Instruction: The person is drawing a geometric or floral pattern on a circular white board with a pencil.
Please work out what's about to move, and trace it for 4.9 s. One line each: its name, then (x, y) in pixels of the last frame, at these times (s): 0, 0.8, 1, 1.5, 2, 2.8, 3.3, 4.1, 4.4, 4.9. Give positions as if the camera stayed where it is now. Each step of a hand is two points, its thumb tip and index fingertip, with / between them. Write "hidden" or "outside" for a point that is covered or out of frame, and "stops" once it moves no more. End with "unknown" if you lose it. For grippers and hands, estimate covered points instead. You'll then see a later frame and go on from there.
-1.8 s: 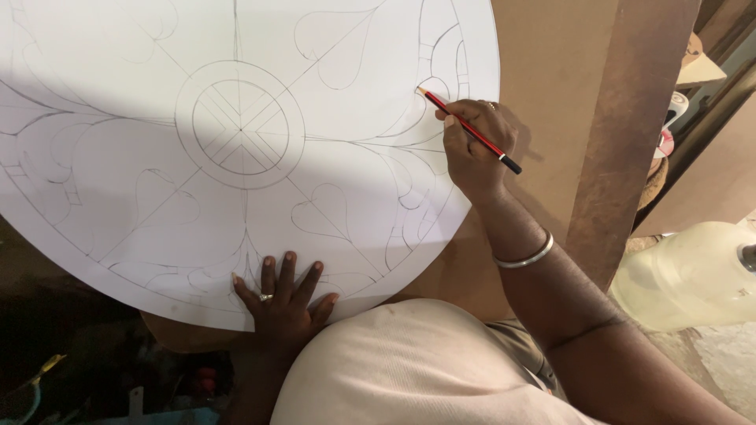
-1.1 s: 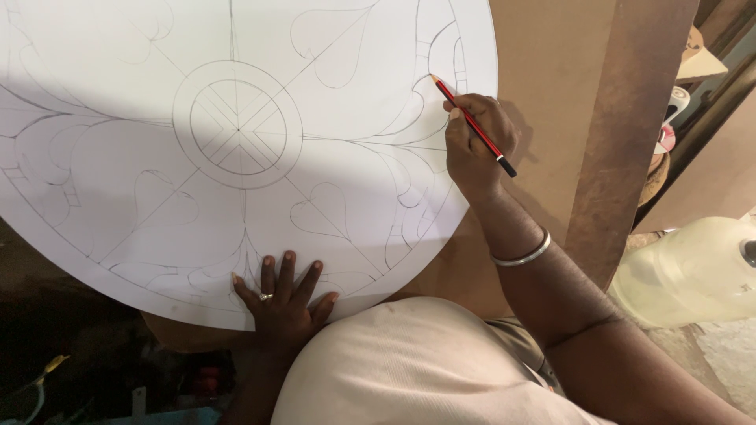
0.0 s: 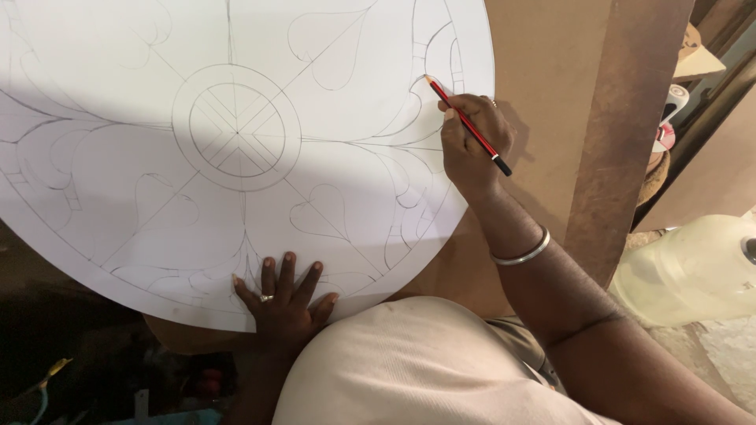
red and black pencil: (468, 125) (466, 128) (466, 129) (471, 127) (472, 123) (484, 119) (489, 116) (497, 109) (478, 147) (442, 174)
round white board with pencil pattern: (237, 133) (237, 133) (237, 133) (237, 133) (237, 133) (237, 133) (237, 133) (247, 139) (241, 126) (230, 108)
left hand: (335, 296)/(317, 263) (334, 297)/(317, 262) (334, 297)/(317, 263) (335, 298)/(318, 264) (334, 297)/(318, 265) (327, 302)/(312, 273) (319, 311)/(302, 281) (246, 327)/(233, 331) (252, 320)/(260, 323) (248, 318)/(246, 316)
right hand: (452, 111)/(451, 104) (452, 116)/(446, 111) (450, 116)/(447, 113) (456, 111)/(454, 106) (460, 108)/(458, 100) (464, 105)/(466, 98) (470, 102)/(471, 96) (482, 97)/(478, 92) (465, 134)/(460, 128) (431, 189)/(423, 164)

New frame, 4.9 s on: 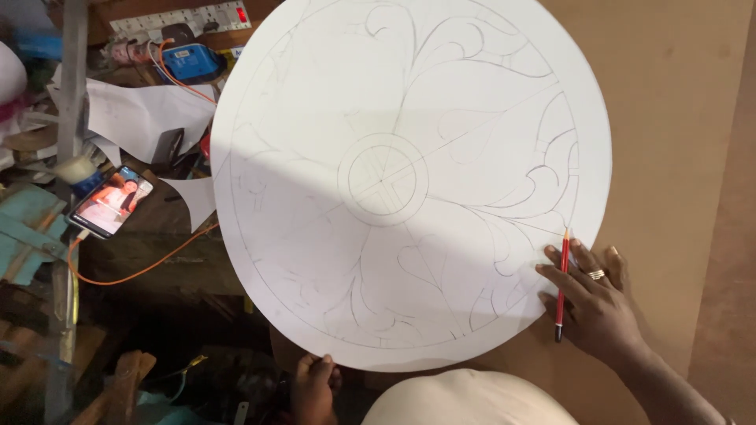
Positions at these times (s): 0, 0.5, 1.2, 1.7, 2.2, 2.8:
red and black pencil: (562, 283) (560, 285) (559, 320) (539, 333) (539, 317) (540, 307)
round white board with pencil pattern: (385, 179) (394, 167) (442, 186) (457, 203) (486, 221) (483, 225)
left hand: (330, 358)/(328, 355) (345, 346)/(331, 336) (349, 298)/(326, 275) (335, 254)/(296, 222) (379, 288)/(362, 256) (406, 318)/(385, 275)
right hand: (547, 294)/(544, 268) (542, 306)/(540, 269) (538, 340)/(539, 306) (515, 343)/(517, 318) (507, 332)/(515, 311) (515, 323)/(518, 300)

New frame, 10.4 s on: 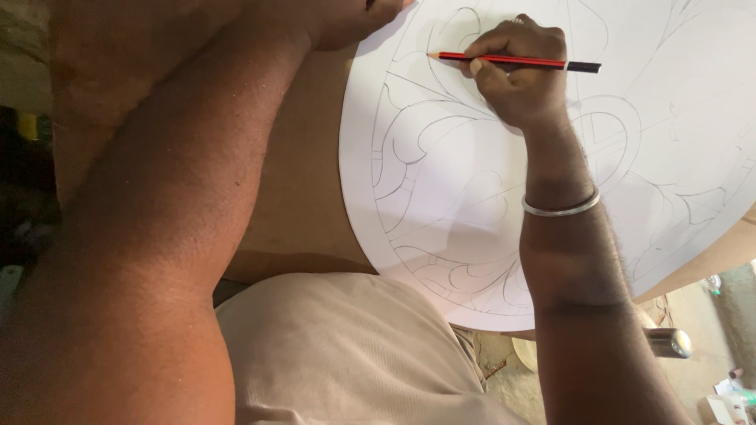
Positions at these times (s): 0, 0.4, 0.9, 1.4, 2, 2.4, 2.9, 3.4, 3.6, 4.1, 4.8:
red and black pencil: (514, 60) (514, 54) (517, 52) (521, 50) (523, 49) (528, 44) (526, 44) (533, 39) (532, 40) (533, 36) (553, 30)
left hand: outside/(385, 13) outside/(392, 9) outside/(389, 18) outside/(393, 10) (410, 5)/(383, 20) (408, 8)/(378, 23) (405, 15)/(376, 23) (407, 13)/(375, 28) (406, 15)/(373, 29) (401, 13)/(373, 31) (406, 20)/(367, 41)
right hand: (478, 58)/(475, 61) (486, 50)/(481, 45) (490, 45)/(486, 37) (495, 39)/(489, 32) (498, 35)/(494, 28) (501, 27)/(499, 22) (496, 30)/(494, 25) (503, 24)/(498, 21) (504, 25)/(499, 23) (501, 19)/(496, 18) (514, 16)/(509, 16)

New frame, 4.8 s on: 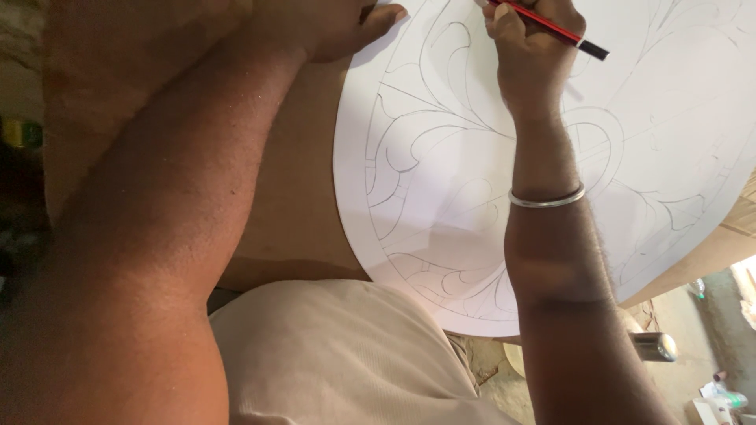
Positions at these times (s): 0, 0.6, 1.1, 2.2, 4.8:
left hand: (396, 13)/(357, 35) (396, 11)/(367, 27) (398, 11)/(369, 26) (395, 9)/(364, 25) (400, 88)/(416, 16)

